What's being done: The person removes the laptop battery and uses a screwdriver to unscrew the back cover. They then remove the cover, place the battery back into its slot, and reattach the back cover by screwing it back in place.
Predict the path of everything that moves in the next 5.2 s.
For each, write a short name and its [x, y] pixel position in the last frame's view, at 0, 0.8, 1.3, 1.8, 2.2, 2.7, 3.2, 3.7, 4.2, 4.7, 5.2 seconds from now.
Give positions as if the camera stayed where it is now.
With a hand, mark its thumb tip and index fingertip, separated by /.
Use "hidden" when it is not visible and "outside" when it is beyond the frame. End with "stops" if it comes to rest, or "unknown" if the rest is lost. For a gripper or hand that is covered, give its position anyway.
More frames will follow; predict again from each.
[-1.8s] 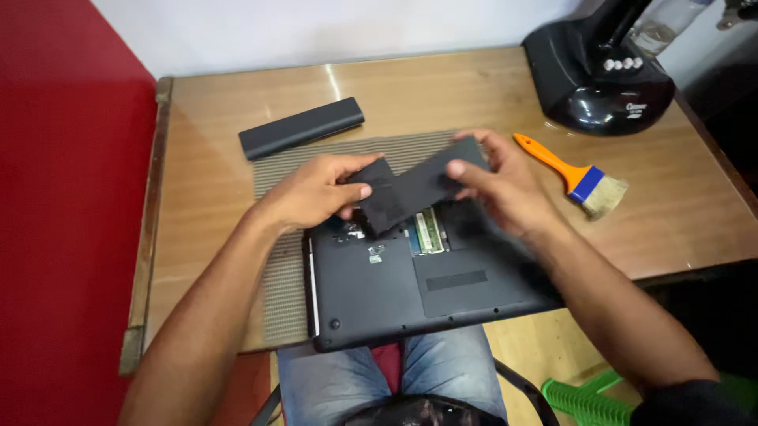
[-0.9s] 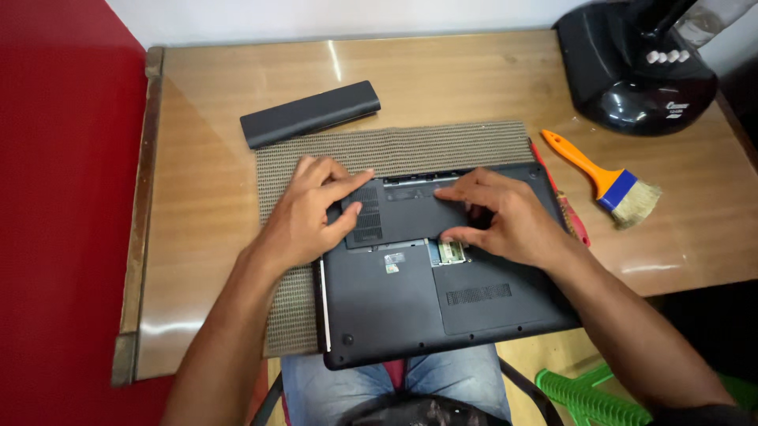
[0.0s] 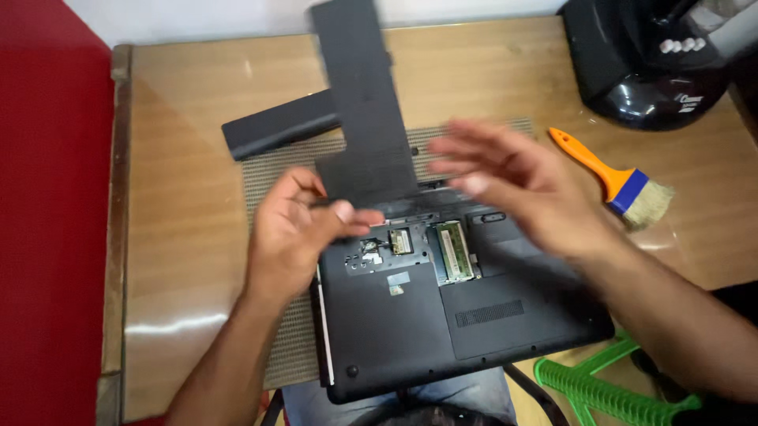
black L-shaped laptop cover panel: [365, 118] [411, 231] [411, 241] [407, 245] [404, 244] [403, 244] [406, 242] [407, 242] [407, 243] [414, 242] [405, 219]
left hand: [349, 207]/[324, 201] [358, 218]/[362, 209] [357, 225]/[357, 226] [361, 254]/[351, 232] [362, 258]/[350, 230] [363, 262]/[360, 229] [365, 266]/[361, 233] [384, 254]/[365, 226] [395, 261]/[379, 224] [397, 271]/[393, 216] [381, 252]/[378, 189]
right hand: [468, 186]/[450, 127] [452, 223]/[425, 197] [447, 233]/[425, 211] [453, 270]/[421, 212] [451, 270]/[420, 211] [453, 271]/[433, 208] [459, 270]/[465, 202] [468, 234]/[464, 208] [463, 284]/[445, 199] [460, 279]/[444, 211] [581, 242]/[576, 217]

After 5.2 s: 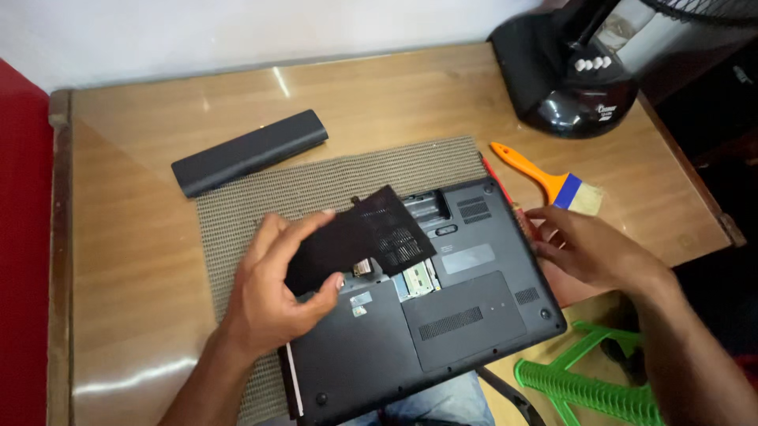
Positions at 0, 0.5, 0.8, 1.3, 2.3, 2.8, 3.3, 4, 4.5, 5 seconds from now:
black L-shaped laptop cover panel: [358, 240] [367, 290] [366, 297] [362, 298] stops
red and yellow screwdriver: [518, 211] [594, 172] [496, 189] [448, 190] [449, 180] [413, 188] [410, 179] [406, 183] [411, 182] [420, 176]
left hand: [337, 275]/[328, 214] [357, 324]/[348, 249] [360, 323]/[349, 256] stops
right hand: [529, 245]/[523, 222] [652, 169]/[658, 149] [538, 182]/[531, 138] [474, 174]/[474, 137] [471, 153]/[474, 125] [417, 182]/[415, 146] [384, 178]/[400, 144] [391, 172]/[391, 136] [437, 166]/[408, 128] [383, 189]/[431, 84]

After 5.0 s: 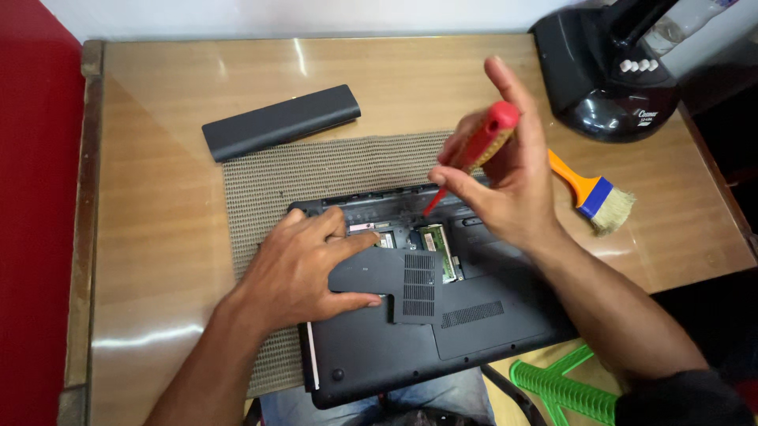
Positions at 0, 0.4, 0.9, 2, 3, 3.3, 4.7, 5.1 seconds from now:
red and yellow screwdriver: [468, 159] [458, 163] [477, 168] [481, 163] [487, 154] [499, 139] [513, 146] [488, 109]
right hand: [428, 169]/[495, 62] [421, 204]/[431, 194] [423, 210]/[430, 202] [423, 214]/[430, 196] [423, 214]/[440, 188] [428, 202]/[450, 179] [448, 189]/[448, 195] [450, 148]/[448, 150]

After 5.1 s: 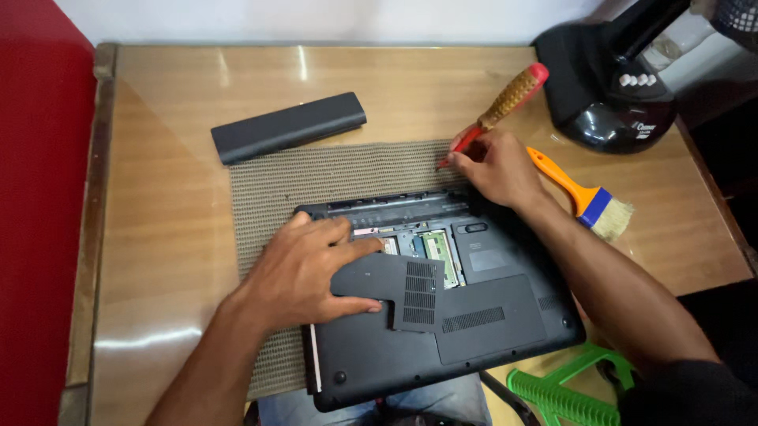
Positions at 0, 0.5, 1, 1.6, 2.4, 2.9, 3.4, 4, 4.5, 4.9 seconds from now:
black L-shaped laptop cover panel: [386, 282] [394, 280] [414, 250] [417, 251] [404, 218] [397, 231] [395, 252] [400, 252] stops
red and yellow screwdriver: [493, 118] [546, 166] [574, 208] [571, 205] [495, 205] [481, 171] [449, 214] [444, 218] [439, 222] [449, 216]
left hand: [380, 309]/[379, 244] [387, 304]/[383, 239] [399, 278]/[395, 219] [396, 275]/[405, 221] [380, 251]/[371, 184] [375, 268]/[373, 207] [376, 278]/[378, 236] [380, 274]/[383, 229] [387, 271]/[387, 229] [373, 265]/[376, 231]
right hand: [454, 156]/[453, 158] [486, 171]/[485, 160] [508, 207]/[508, 200] [504, 213]/[503, 209] [478, 221]/[467, 205] [452, 210]/[448, 202] [445, 265]/[448, 227] [444, 275]/[442, 217] [450, 272]/[453, 220] [454, 270]/[462, 226]

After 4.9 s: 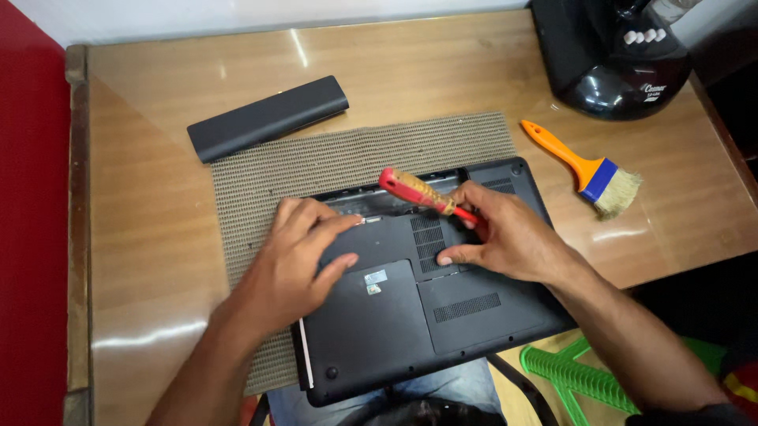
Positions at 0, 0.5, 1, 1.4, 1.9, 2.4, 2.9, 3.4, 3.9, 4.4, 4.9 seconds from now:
black L-shaped laptop cover panel: [387, 241] [386, 242] [386, 242] [387, 241] [391, 240] [409, 243] [411, 244] [412, 242] [415, 254] stops
red and yellow screwdriver: [436, 201] [434, 197] [429, 202] [430, 205] [439, 189] [488, 140] [476, 150] [468, 162] [452, 165] [489, 139] [474, 127]
left hand: [356, 258]/[358, 223] [347, 260]/[346, 228] [361, 269]/[348, 230] [353, 258]/[349, 242] [375, 256]/[379, 232] [411, 247]/[396, 242] [406, 245]/[410, 235] [403, 244]/[410, 233] [440, 207]/[416, 119] [477, 155]/[530, 115] [489, 143]/[506, 100]
right hand: [444, 258]/[450, 211] [445, 259]/[446, 207] [439, 255]/[441, 216] [440, 258]/[446, 220] [448, 244]/[451, 214] [449, 174]/[445, 158] [443, 180]/[438, 169] [431, 189]/[427, 180] [420, 202]/[437, 193] [447, 177]/[469, 194] [439, 162]/[467, 170]

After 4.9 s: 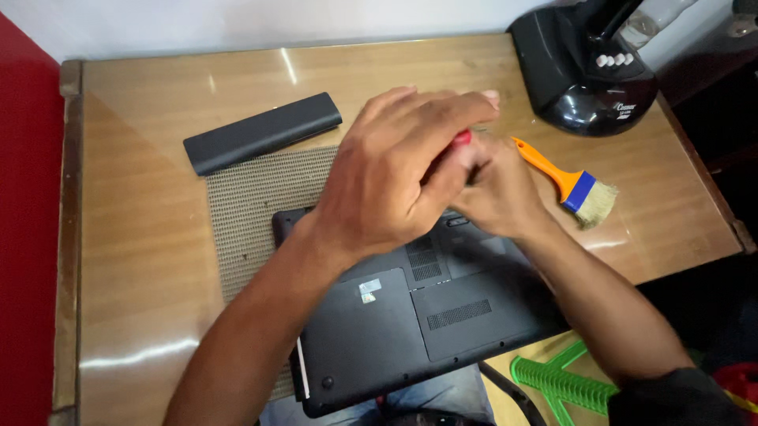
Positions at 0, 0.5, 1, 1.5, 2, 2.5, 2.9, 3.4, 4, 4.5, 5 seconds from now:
red and yellow screwdriver: [461, 141] hidden hidden hidden [454, 170] [429, 196] [405, 207] [529, 187] [546, 207] [538, 217] [543, 220]
left hand: [475, 155]/[489, 117] [475, 146]/[498, 102] [475, 152]/[495, 129] [479, 154]/[504, 121] [443, 109]/outside [308, 50]/[306, 53] [242, 46]/[241, 69] [127, 13]/[147, 43] [264, 152]/[251, 127] [255, 155]/[248, 103] [211, 272]/[231, 282]
right hand: [429, 174]/[455, 181] [434, 149]/[431, 135] [446, 175]/[474, 185] [450, 177]/[466, 192] [441, 199]/[435, 174] [432, 198]/[433, 147] [414, 204]/[436, 185] [545, 193]/[549, 223] [556, 226]/[555, 202] [540, 233]/[550, 209] [541, 229]/[551, 206]

